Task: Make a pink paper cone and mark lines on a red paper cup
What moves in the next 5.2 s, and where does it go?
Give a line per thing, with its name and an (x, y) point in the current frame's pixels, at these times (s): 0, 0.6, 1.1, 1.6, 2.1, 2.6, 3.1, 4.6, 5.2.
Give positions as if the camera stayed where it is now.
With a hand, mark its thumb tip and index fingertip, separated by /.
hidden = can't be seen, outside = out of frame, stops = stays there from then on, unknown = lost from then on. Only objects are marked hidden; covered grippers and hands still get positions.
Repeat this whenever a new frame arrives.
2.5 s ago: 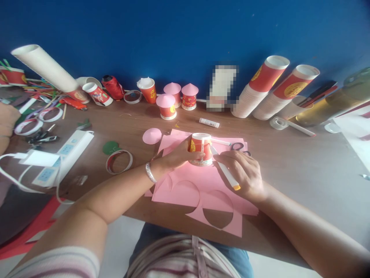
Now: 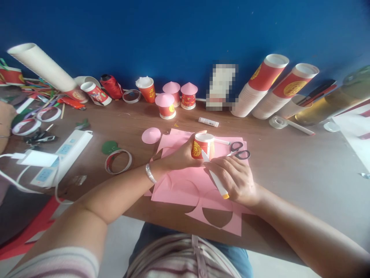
white utility knife with yellow end: (215, 177) (215, 178) (218, 178) (222, 176) (223, 174) (224, 173) (224, 173) (226, 174) (228, 174)
left hand: (211, 166)/(211, 133) (212, 165)/(211, 133) (212, 163)/(212, 139) (212, 160)/(207, 148) (213, 160)/(207, 147) (213, 161)/(207, 150) (212, 160)/(208, 149) (211, 162)/(208, 149) (211, 162)/(210, 151)
right hand: (214, 170)/(203, 164) (213, 172)/(204, 169) (218, 172)/(204, 166) (222, 172)/(210, 164) (225, 171)/(211, 162) (226, 170)/(211, 161) (225, 169)/(212, 160) (225, 168)/(212, 162) (220, 164)/(217, 163)

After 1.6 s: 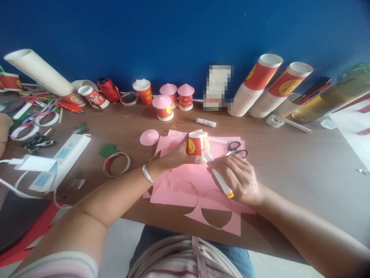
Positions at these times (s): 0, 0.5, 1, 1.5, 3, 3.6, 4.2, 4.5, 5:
right hand: (219, 172)/(207, 165) (222, 171)/(208, 163) (223, 171)/(208, 162) (222, 169)/(208, 161) (222, 168)/(209, 163) (217, 164)/(213, 163) (220, 166)/(212, 165) (215, 171)/(207, 168) (215, 169)/(203, 160)

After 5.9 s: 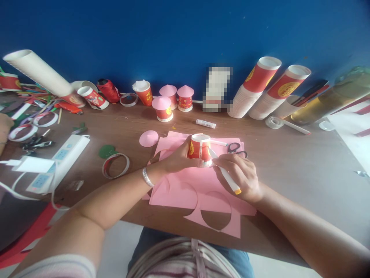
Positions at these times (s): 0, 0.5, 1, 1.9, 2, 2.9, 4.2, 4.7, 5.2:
white utility knife with yellow end: (226, 174) (223, 175) (221, 179) (222, 178) (222, 178) (224, 177) (220, 180) (220, 181) (223, 177)
right hand: (217, 165)/(212, 162) (216, 166)/(212, 166) (213, 171)/(209, 169) (216, 169)/(210, 168) (216, 169)/(209, 168) (216, 168)/(210, 166) (213, 172)/(208, 169) (213, 172)/(207, 169) (215, 168)/(211, 166)

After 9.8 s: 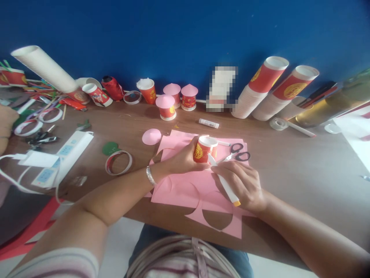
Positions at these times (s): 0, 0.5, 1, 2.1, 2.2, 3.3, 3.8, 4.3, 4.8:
left hand: (211, 168)/(208, 143) (211, 170)/(208, 145) (211, 170)/(209, 143) (211, 168)/(209, 141) (210, 166)/(209, 141) (210, 163)/(206, 150) (210, 164)/(207, 147) (211, 164)/(206, 150) (212, 162)/(207, 151)

